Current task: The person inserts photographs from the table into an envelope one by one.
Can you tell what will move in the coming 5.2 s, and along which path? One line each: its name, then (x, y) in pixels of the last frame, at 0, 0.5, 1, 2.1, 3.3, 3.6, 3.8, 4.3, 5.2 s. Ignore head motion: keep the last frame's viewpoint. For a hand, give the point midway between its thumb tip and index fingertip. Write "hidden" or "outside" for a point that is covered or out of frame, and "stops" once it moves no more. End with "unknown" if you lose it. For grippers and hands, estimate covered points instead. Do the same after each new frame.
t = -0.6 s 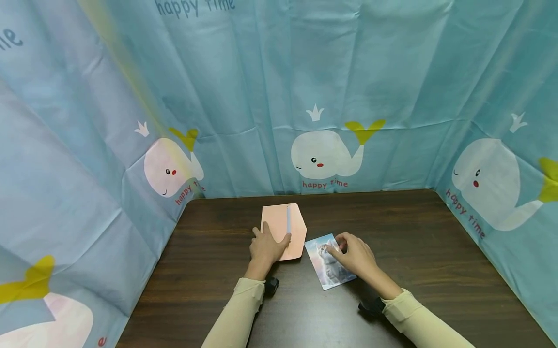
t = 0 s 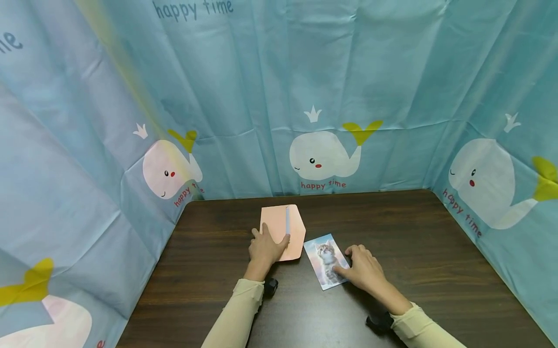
pastel kitten photograph: (328, 261) (328, 261) (327, 260) (327, 235) (303, 221) (300, 222) (298, 222) (295, 222) (291, 223)
right hand: (336, 264) (335, 267) (335, 266) (337, 235) (311, 222) (309, 222) (306, 222) (299, 223) (289, 225)

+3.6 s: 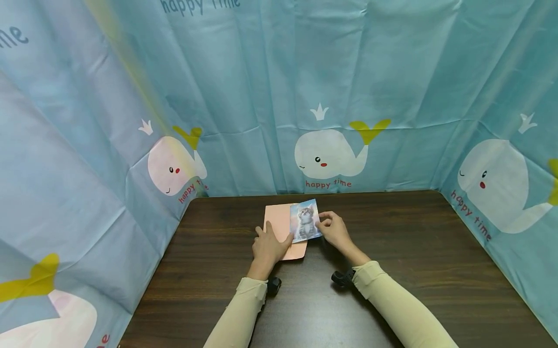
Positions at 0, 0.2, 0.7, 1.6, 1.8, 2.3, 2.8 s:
pastel kitten photograph: (305, 221) (303, 221) (299, 222) (296, 222) stops
right hand: (313, 222) (310, 222) (303, 222) (293, 224) (291, 225) (287, 226) (292, 225)

